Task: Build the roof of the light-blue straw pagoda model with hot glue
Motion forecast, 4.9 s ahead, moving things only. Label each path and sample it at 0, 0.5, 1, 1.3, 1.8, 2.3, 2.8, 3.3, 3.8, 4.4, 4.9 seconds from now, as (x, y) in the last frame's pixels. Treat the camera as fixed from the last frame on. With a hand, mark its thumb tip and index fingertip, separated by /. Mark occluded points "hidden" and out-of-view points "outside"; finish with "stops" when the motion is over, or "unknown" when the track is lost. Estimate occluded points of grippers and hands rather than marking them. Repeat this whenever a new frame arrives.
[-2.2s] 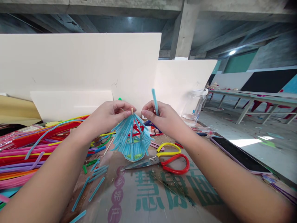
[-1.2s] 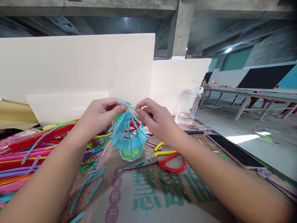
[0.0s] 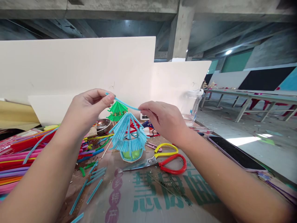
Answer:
light-blue straw piece: (126, 104) (124, 102) (126, 105) (125, 105) (125, 105) (122, 107) (125, 108) (129, 107) (128, 111) (127, 112) (145, 105)
left hand: (115, 96)/(113, 100) (110, 92)/(109, 96) (115, 96)/(115, 99) (115, 96)/(114, 99) (110, 97)/(113, 100) (105, 97)/(108, 100) (109, 99)/(112, 104) (115, 102)/(116, 105) (120, 104)/(122, 107) (120, 104)/(119, 110) (124, 113)/(124, 108)
right hand: (144, 110)/(139, 111) (145, 110)/(142, 111) (138, 115)/(135, 110) (143, 112)/(138, 112) (141, 113)/(139, 111) (139, 117)/(139, 114) (138, 115)/(138, 114) (142, 113)/(142, 112) (134, 119)/(135, 120) (134, 119)/(136, 121) (144, 109)/(145, 113)

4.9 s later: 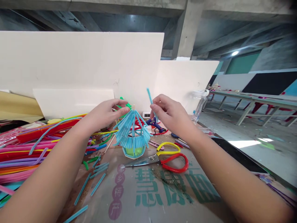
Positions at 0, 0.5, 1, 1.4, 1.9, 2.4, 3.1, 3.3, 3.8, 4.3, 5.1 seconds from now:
light-blue straw pagoda model: (134, 134) (134, 134) (136, 130) (135, 132) (133, 126) (129, 123) (129, 131) (129, 131) (113, 134) (126, 130) (131, 130)
light-blue straw piece: (152, 103) (149, 115) (150, 117) (151, 120) (151, 125) (151, 124) (150, 140) (154, 138) (159, 124) (151, 123) (143, 119)
left hand: (131, 110)/(130, 105) (137, 118)/(133, 114) (134, 112)/(134, 106) (127, 114)/(126, 107) (128, 120)/(128, 114) (123, 117)/(126, 107) (127, 110)/(129, 113) (130, 114)/(129, 111) (116, 118)/(119, 115) (126, 118)/(127, 114) (133, 112)/(132, 113)
right hand: (151, 107)/(151, 111) (148, 115)/(149, 118) (147, 118)/(150, 120) (146, 117)/(149, 119) (146, 122)/(147, 124) (147, 122)/(146, 123) (145, 138)/(147, 141) (149, 137)/(149, 139) (157, 123)/(154, 129) (149, 124)/(149, 127) (141, 120)/(144, 123)

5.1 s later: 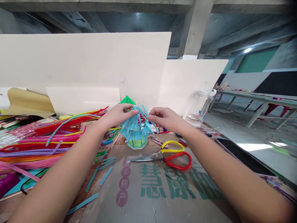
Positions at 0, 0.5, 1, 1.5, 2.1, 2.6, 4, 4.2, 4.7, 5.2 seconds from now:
light-blue straw piece: (149, 117) (142, 114) (128, 96) (126, 106) (126, 106) hidden hidden hidden hidden hidden
dark-blue hot glue gun: hidden hidden hidden (155, 120) (155, 117) (172, 107) (166, 120) stops
left hand: (140, 110)/(138, 111) (137, 105)/(134, 105) (132, 99)/(133, 105) (136, 106)/(135, 107) (134, 107)/(134, 108) unknown
right hand: (147, 117)/(149, 121) (143, 120)/(147, 125) (149, 120)/(153, 125) (155, 124)/(157, 120) (155, 120)/(156, 119) (166, 112)/(168, 115) (158, 125)/(159, 121) (158, 125)/(159, 122) (158, 125)/(162, 124) (158, 125)/(161, 124)

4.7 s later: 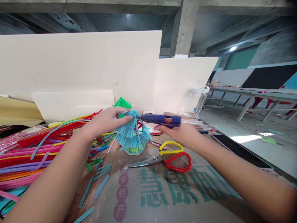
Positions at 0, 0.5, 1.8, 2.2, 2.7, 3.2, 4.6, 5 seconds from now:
dark-blue hot glue gun: (162, 120) (163, 121) (163, 123) (162, 123) (162, 124) (160, 126) stops
right hand: (154, 126)/(159, 125) (154, 127)/(158, 125) (155, 130)/(155, 126) (153, 130)/(153, 128) (152, 131)/(153, 124) (152, 134)/(152, 122) (152, 136)/(151, 124) (152, 138)/(152, 123)

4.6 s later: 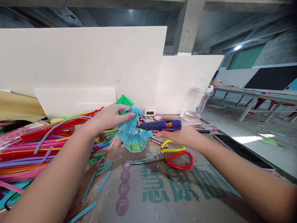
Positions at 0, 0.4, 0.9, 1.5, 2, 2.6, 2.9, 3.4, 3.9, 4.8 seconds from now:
dark-blue hot glue gun: (162, 126) (163, 126) (163, 125) (164, 125) (164, 125) (164, 126) (164, 125) (163, 127) (161, 134) (156, 114)
left hand: (137, 115)/(135, 118) (137, 114)/(135, 117) (137, 114)/(135, 118) (137, 115)/(135, 118) (137, 115)/(135, 118) (137, 114)/(135, 118) (137, 115)/(135, 118) (137, 114)/(136, 117) (137, 114)/(135, 118) (120, 93)/(122, 96)
right hand: (155, 134)/(154, 121) (155, 135)/(155, 121) (154, 134)/(155, 122) (155, 135)/(154, 122) (157, 134)/(157, 124) (155, 135)/(157, 125) (155, 135)/(157, 125) (155, 136)/(154, 124) (156, 142)/(158, 132) (155, 115)/(155, 117)

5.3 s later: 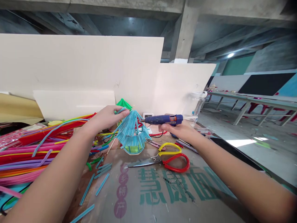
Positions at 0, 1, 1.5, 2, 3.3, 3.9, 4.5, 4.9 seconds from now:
light-blue straw piece: (122, 110) (125, 115) (124, 115) (124, 115) (125, 115) (124, 115) (120, 99) (129, 107)
dark-blue hot glue gun: (165, 120) (160, 126) (160, 125) (160, 125) (161, 123) (162, 123) (156, 119) (156, 123)
left hand: (131, 113)/(129, 117) (134, 121)/(128, 123) (134, 120)/(127, 123) (134, 120)/(128, 123) (135, 121)/(131, 121) (134, 120)/(130, 122) (118, 98)/(121, 99) (127, 108)/(130, 106)
right hand: (160, 125)/(161, 129) (155, 132)/(152, 127) (155, 132)/(152, 130) (155, 131)/(152, 126) (156, 129)/(157, 128) (155, 129)/(161, 126) (155, 123)/(156, 122) (160, 127)/(160, 123)

